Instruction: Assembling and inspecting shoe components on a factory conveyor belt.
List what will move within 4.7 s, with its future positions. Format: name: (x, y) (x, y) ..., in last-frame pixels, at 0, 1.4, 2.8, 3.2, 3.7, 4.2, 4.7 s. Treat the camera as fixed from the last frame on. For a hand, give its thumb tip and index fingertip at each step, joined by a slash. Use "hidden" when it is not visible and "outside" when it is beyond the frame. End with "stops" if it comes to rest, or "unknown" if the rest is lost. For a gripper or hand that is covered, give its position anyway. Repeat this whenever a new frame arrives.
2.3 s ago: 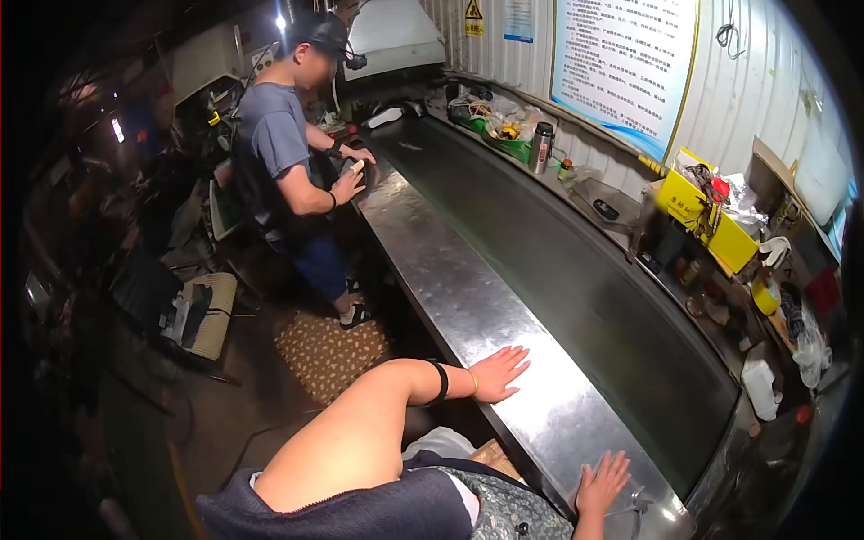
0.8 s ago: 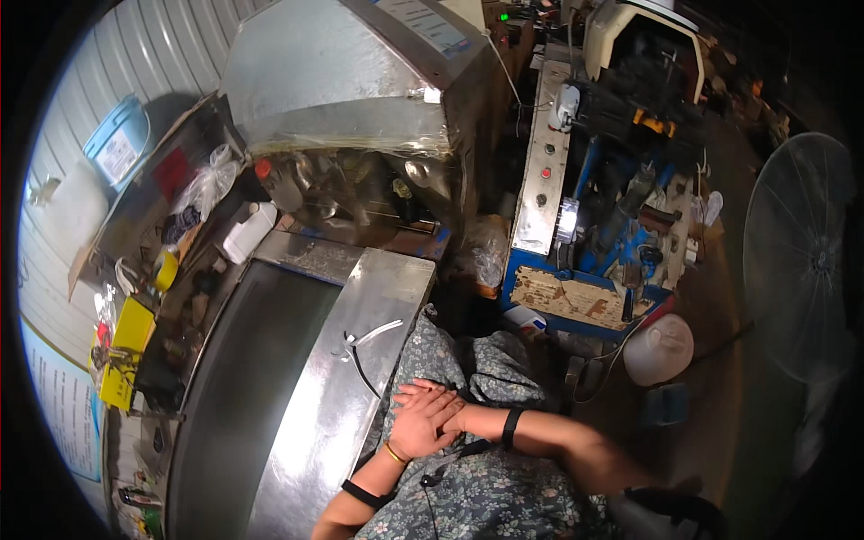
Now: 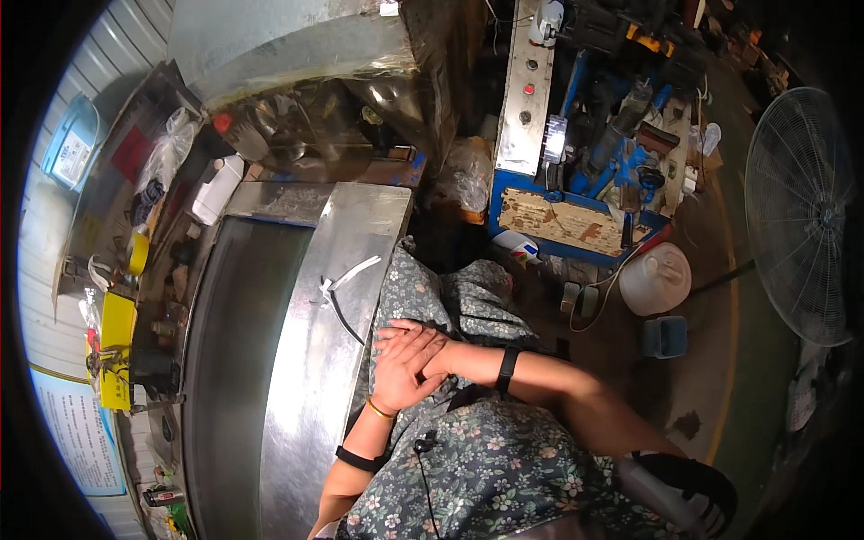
left hand: (440, 374)/(442, 341) outside (314, 396)/(280, 380) (300, 445)/(271, 437) (279, 470)/(255, 464) (234, 508)/(244, 527) (232, 471)/(241, 502)
right hand: (402, 400)/(367, 357) (404, 364)/(387, 353) (408, 356)/(397, 345) (412, 355)/(401, 344) (414, 347)/(399, 339) (413, 348)/(407, 336) (414, 360)/(399, 351)

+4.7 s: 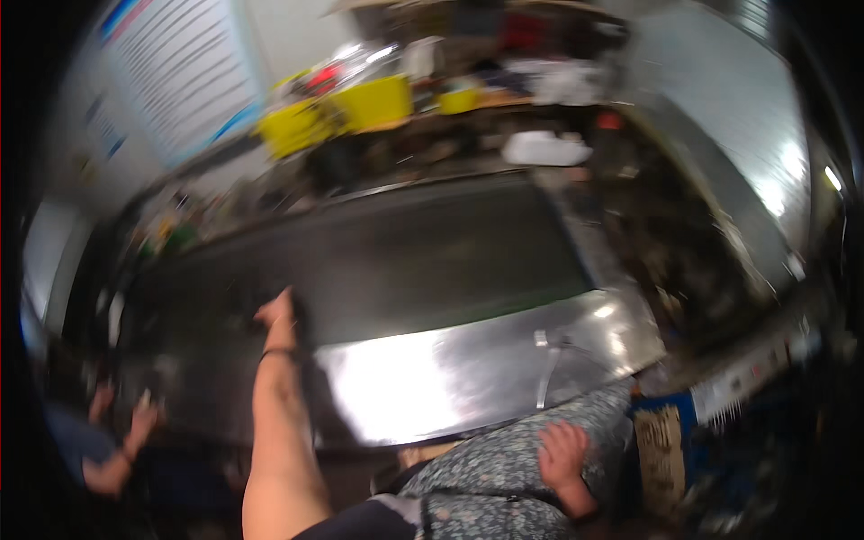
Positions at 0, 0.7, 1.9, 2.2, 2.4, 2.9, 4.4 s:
black shoe on last with white insole: (263, 300) (496, 386) (603, 477) (599, 475) (597, 469) (615, 469) (578, 478)
left hand: (272, 296)/(241, 316) (390, 409)/(399, 385) (611, 444)/(631, 406) (604, 429)/(607, 395) (599, 431)/(600, 402) (604, 434)/(611, 403) (617, 423)/(618, 414)
right hand: (538, 448)/(539, 432) (572, 367)/(574, 337) (594, 461)/(616, 442) (621, 450)/(605, 440) (601, 448)/(576, 448) (596, 472)/(598, 454) (629, 418)/(615, 404)

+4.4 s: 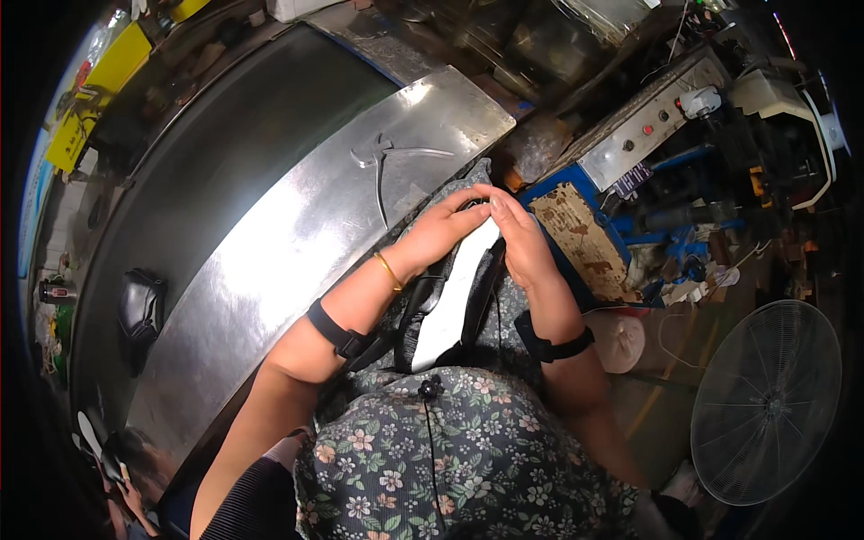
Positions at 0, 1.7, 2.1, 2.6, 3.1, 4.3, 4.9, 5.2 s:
black shoe on last with white insole: (455, 290) (503, 58) (515, 63) (531, 70) stops
black shoe on last with white insole: (140, 313) (140, 313) (141, 290) (143, 248) (364, 226) (475, 260) (489, 254) (502, 266)
left hand: (488, 209)/(491, 200) (296, 288)/(297, 279) (171, 307)/(160, 318) (157, 283)/(128, 280) (281, 297)/(329, 289) (477, 225)/(470, 160) (471, 230)/(455, 194) (473, 239)/(456, 199)
right hand: (501, 197)/(477, 189) (509, 62)/(519, 58) (450, 195)/(441, 197) (471, 263)/(465, 257) (484, 205)/(486, 111) (491, 259)/(486, 252) (475, 247)/(487, 237) (487, 288)/(491, 260)

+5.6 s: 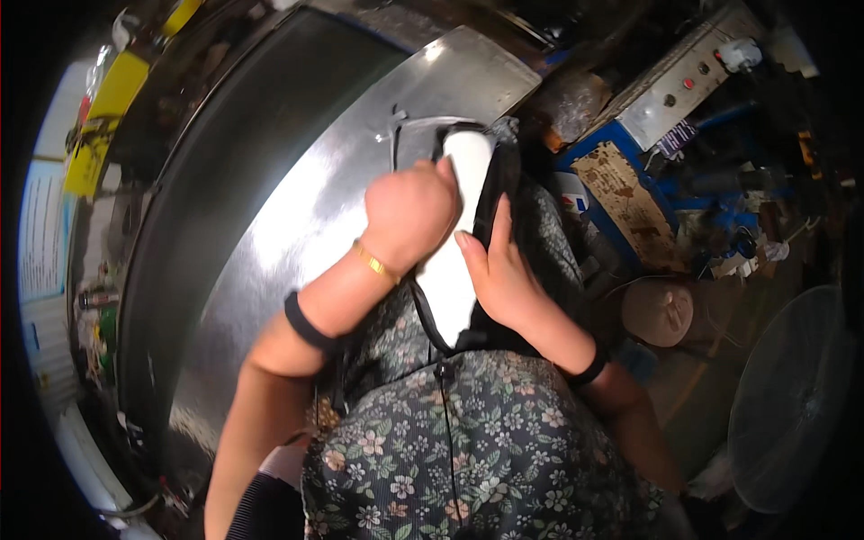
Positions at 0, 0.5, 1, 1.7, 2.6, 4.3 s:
black shoe on last with white insole: (459, 236) (473, 241) (466, 266) (453, 263) (475, 165) hidden
left hand: (449, 164)/(429, 182) (437, 239)/(425, 238) (480, 150)/(498, 153) (496, 181)/(501, 154) (372, 156)/(364, 133) (365, 168)/(365, 141)
right hand: (462, 242)/(499, 206) (476, 243)/(512, 209) (543, 203)/(534, 181) (513, 181)/(503, 155) (585, 245)/(575, 208) (500, 38)/(500, 35)

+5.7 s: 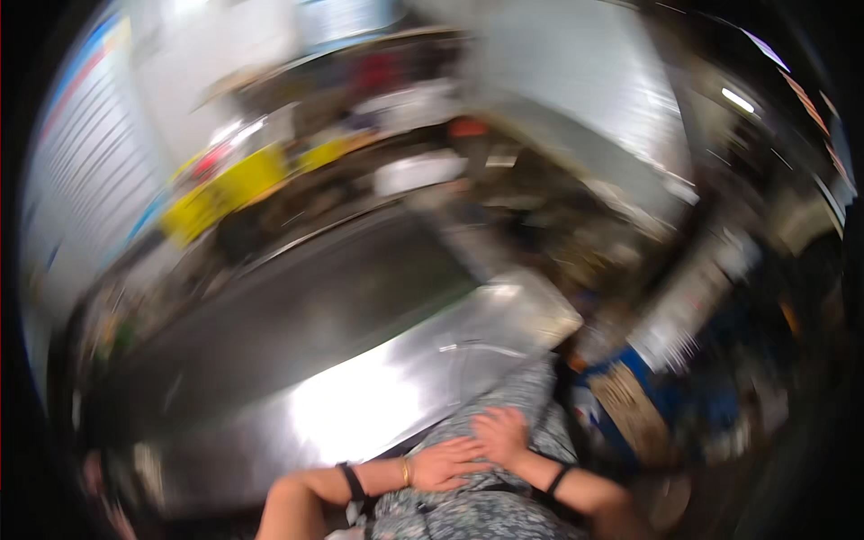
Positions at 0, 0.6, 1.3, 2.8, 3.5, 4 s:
left hand: (461, 477)/(483, 457) (448, 452)/(466, 440) (470, 447)/(490, 437) (443, 453)/(465, 440) (449, 456)/(465, 444) (450, 462)/(467, 445)

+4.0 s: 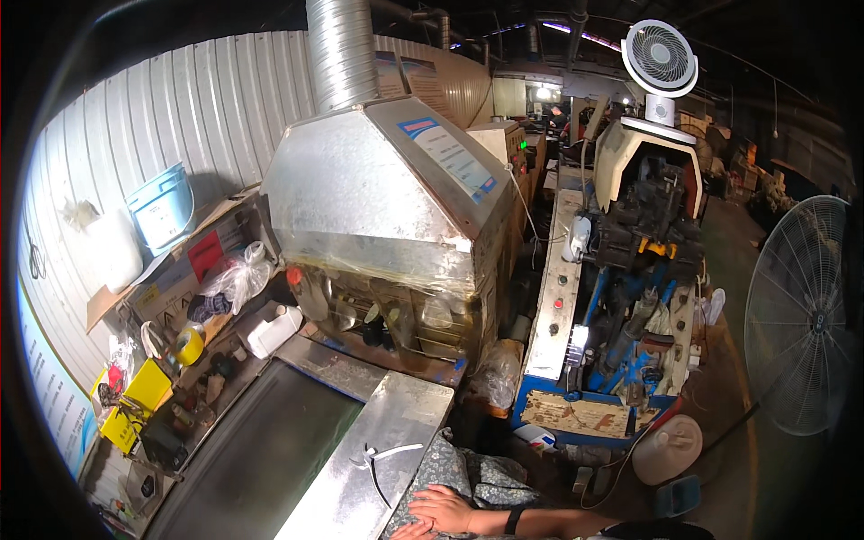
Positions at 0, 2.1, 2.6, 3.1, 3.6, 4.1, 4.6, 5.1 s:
left hand: outside/(432, 532) outside/(439, 532) outside/(442, 530) outside/(442, 530) outside outside unknown

